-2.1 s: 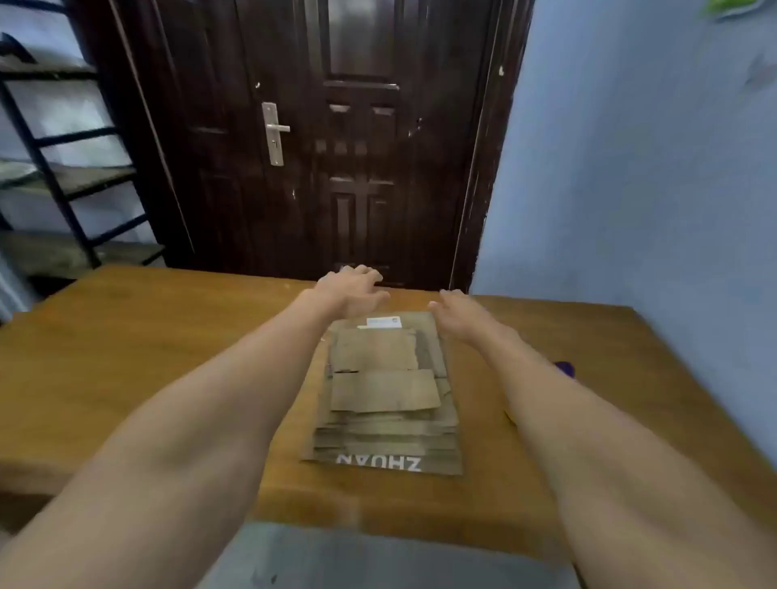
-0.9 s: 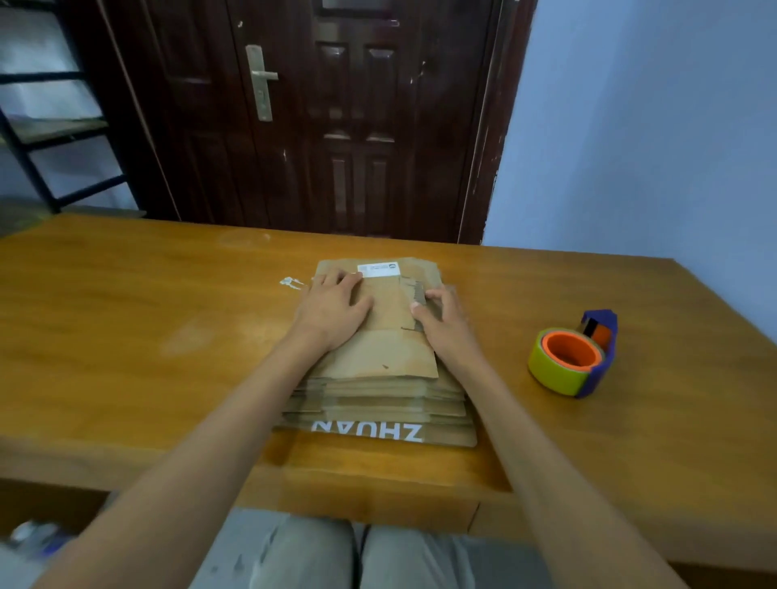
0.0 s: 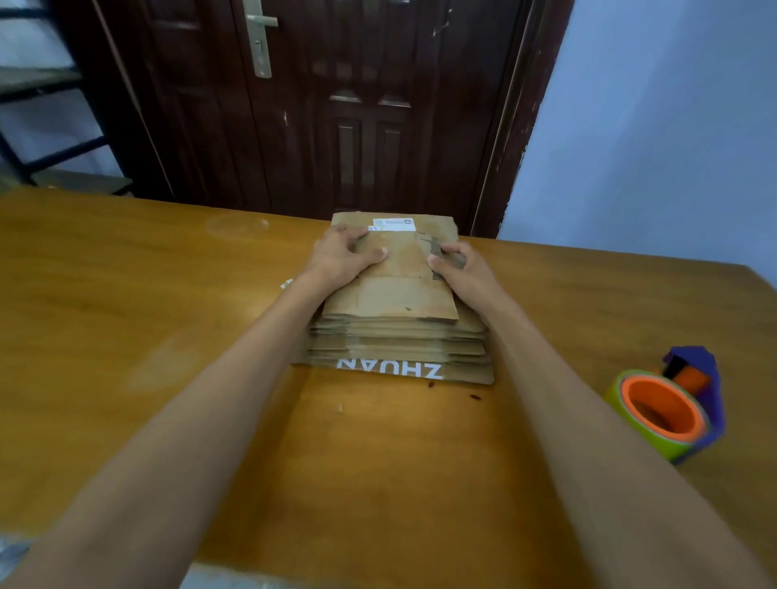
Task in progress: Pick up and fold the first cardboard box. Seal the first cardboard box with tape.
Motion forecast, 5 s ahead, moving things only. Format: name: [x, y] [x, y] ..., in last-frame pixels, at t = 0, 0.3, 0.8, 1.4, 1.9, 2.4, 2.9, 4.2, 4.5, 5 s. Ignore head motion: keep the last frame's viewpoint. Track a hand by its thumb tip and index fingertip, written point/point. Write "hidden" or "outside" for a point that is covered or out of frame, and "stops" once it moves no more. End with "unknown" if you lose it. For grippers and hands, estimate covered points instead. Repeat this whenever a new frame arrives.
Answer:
small brown cardboard box: [391, 277] [390, 261] [396, 258] [467, 376] [431, 339] [446, 350] [453, 381] [481, 414] [509, 437] [460, 431]
stack of flattened cardboard boxes: [393, 324] [388, 299] [431, 335] stops
orange and blue tape dispenser: [670, 406] [670, 406] [670, 406] [670, 406] [670, 406] [670, 406] [670, 406] [606, 386] [623, 369] [727, 388]
left hand: [387, 251]/[366, 233] [375, 222]/[363, 215] [325, 151]/[323, 200] [361, 328]/[408, 325] [323, 332]/[363, 353] [358, 332]/[366, 350] [497, 518]/[379, 327] [522, 499]/[400, 311] [551, 495]/[418, 306] [463, 484]/[395, 339]
right hand: [425, 255]/[437, 247] [424, 234]/[431, 230] [430, 196]/[446, 157] [553, 374]/[539, 362] [563, 482]/[566, 377] [546, 348]/[541, 322] [515, 402]/[545, 340] [611, 374]/[604, 376] [633, 359]/[601, 342] [756, 382]/[637, 335]

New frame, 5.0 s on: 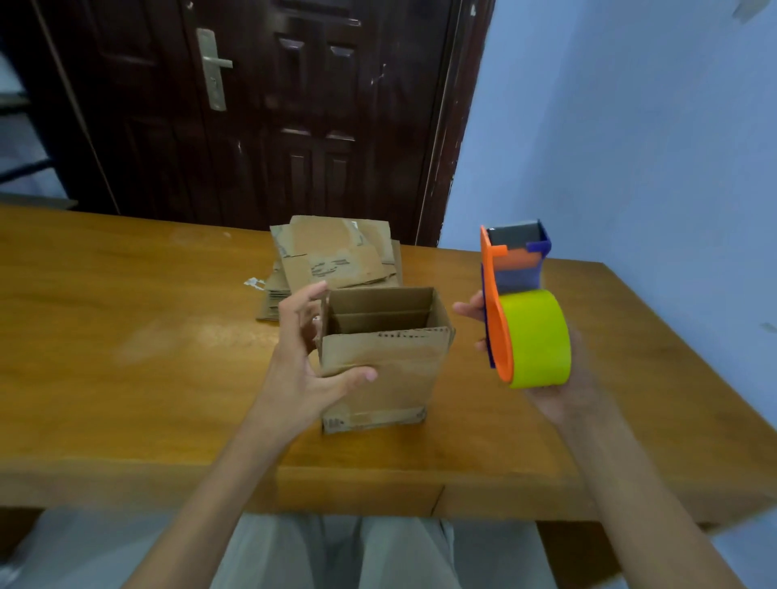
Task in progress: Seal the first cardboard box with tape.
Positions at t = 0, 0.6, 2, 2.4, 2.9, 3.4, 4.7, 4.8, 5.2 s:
small brown cardboard box: [382, 359] [376, 358] [344, 309] [344, 373] stops
orange and blue tape dispenser: [522, 306] [461, 321] [500, 305] [478, 373] [444, 395] [429, 378] stops
left hand: [377, 371]/[332, 285] [372, 356]/[362, 323] [402, 278]/[389, 287] [423, 368]/[415, 346] [406, 407]/[444, 304] [410, 402]/[400, 309] [398, 365]/[403, 320] [399, 368]/[404, 322] [404, 364]/[403, 331]
right hand: [517, 290]/[484, 285] [468, 305]/[440, 277] [498, 297]/[482, 268] [485, 362]/[469, 327] [452, 396]/[444, 341] [438, 386]/[442, 330] [430, 376]/[437, 329] [430, 377]/[438, 329] [431, 382]/[438, 330]

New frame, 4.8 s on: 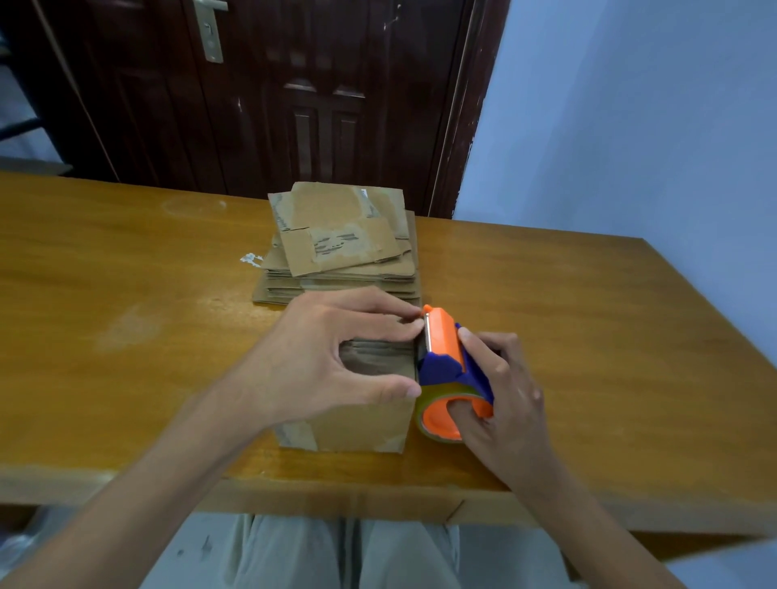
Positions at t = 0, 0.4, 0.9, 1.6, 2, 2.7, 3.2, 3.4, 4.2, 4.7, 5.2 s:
small brown cardboard box: [348, 389] [348, 392] [349, 389] [353, 379] [351, 377] [346, 388] [343, 392] [341, 394] [333, 392] [337, 389] [323, 365]
orange and blue tape dispenser: [450, 376] [451, 378] [450, 378] [448, 381] [452, 386] [448, 385] [452, 394] [458, 397] [323, 333] [342, 327] [431, 299]
left hand: [419, 381]/[425, 318] [425, 378]/[423, 330] [420, 376]/[411, 334] [407, 406]/[398, 364] [407, 410]/[391, 363] [402, 428]/[407, 344] [394, 426]/[397, 359] [389, 428]/[391, 370] [329, 384]/[278, 288] [323, 380]/[296, 292] [307, 363]/[281, 293]
right hand: [453, 380]/[465, 325] [453, 385]/[465, 327] [450, 385]/[464, 325] [455, 389]/[460, 332] [457, 396]/[462, 336] [408, 411]/[440, 310] [418, 422]/[433, 330] [428, 443]/[432, 327] [281, 369]/[247, 273] [304, 371]/[251, 273] [392, 341]/[343, 255]

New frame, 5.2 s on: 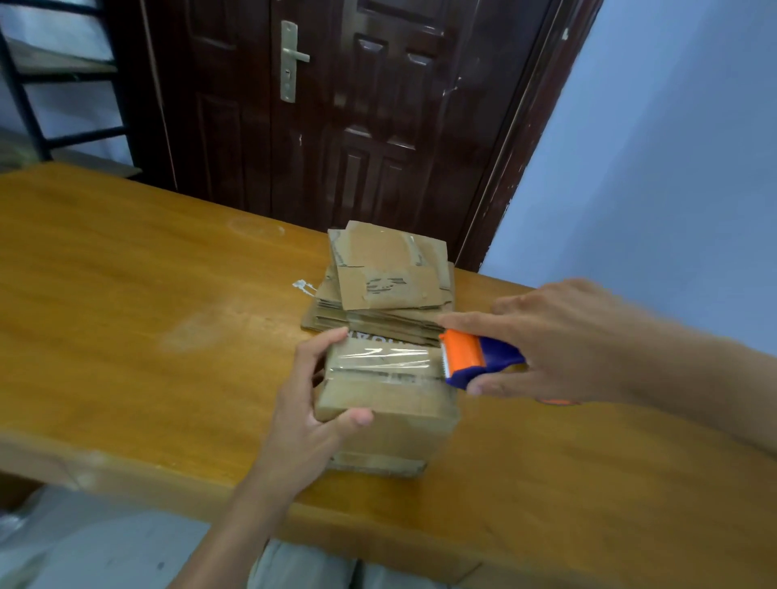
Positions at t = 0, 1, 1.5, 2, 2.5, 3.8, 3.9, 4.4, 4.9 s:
small brown cardboard box: [386, 403] hidden hidden [415, 409] [414, 404] [430, 437] [431, 434] [424, 428] [410, 422]
orange and blue tape dispenser: [498, 362] [542, 404] [542, 415] [527, 414] [510, 409] [561, 444] stops
right hand: [458, 394]/[417, 307] [513, 425]/[486, 340] [517, 440]/[500, 355] [505, 443]/[483, 363] [484, 436]/[491, 361] [475, 399]/[533, 356] [486, 392]/[529, 349] [500, 398]/[473, 397] [477, 388]/[457, 389]

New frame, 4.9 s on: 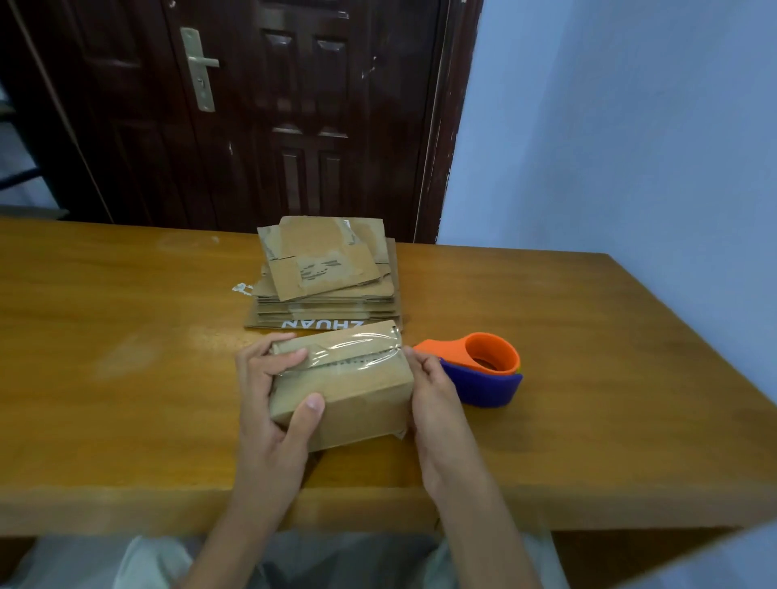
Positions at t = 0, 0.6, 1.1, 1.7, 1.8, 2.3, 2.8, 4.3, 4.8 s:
small brown cardboard box: [344, 385] [338, 376] [329, 374] [340, 389] [349, 393] [343, 397] [352, 394] [361, 380] [359, 373]
orange and blue tape dispenser: [476, 369] [476, 369] [476, 369] [476, 369] [476, 369] [476, 369] [476, 369] [456, 339] [423, 364]
left hand: [316, 389]/[309, 357] [335, 478]/[284, 330] [329, 451]/[281, 346] [286, 455]/[276, 357] [273, 465]/[289, 374] [300, 385]/[314, 340] [354, 397]/[360, 371] [360, 405]/[370, 369] [361, 326]/[377, 316]
right hand: [405, 342]/[391, 347] [378, 327]/[371, 319] [366, 311]/[359, 320] [359, 337]/[359, 359] [368, 352]/[370, 361] [363, 352]/[372, 314] [360, 379]/[353, 336] [441, 370]/[457, 317] [429, 399]/[430, 322]

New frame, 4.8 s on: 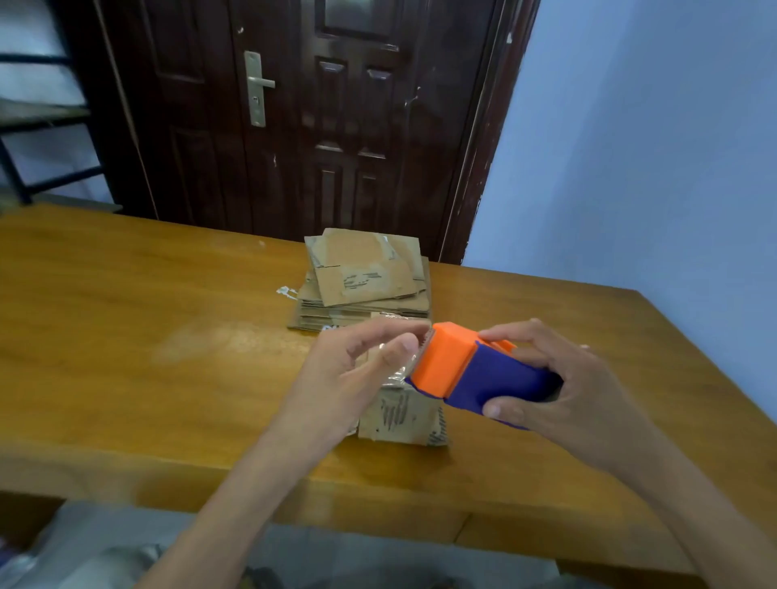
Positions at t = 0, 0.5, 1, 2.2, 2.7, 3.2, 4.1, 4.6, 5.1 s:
small brown cardboard box: [398, 391] [398, 391] [398, 391] [398, 391] [408, 369] [415, 366] [415, 371] [412, 368] [408, 375]
orange and blue tape dispenser: [482, 370] [477, 395] [483, 399] [500, 397] [501, 400] [515, 398] [543, 373] [550, 394] [550, 394]
left hand: [423, 332]/[435, 325] [416, 357]/[423, 359] [375, 366]/[372, 364] [372, 376]/[371, 383] [369, 372]/[369, 360] [403, 367]/[426, 356] [407, 363]/[430, 357] [412, 371]/[430, 353] [390, 373]/[409, 363]
right hand: [479, 405]/[482, 336] [484, 427]/[479, 344] [491, 424]/[474, 358] [501, 394]/[491, 382] [498, 392]/[490, 383] [505, 385]/[501, 381] [517, 392]/[534, 367] [424, 383]/[441, 338] [456, 384]/[435, 363]

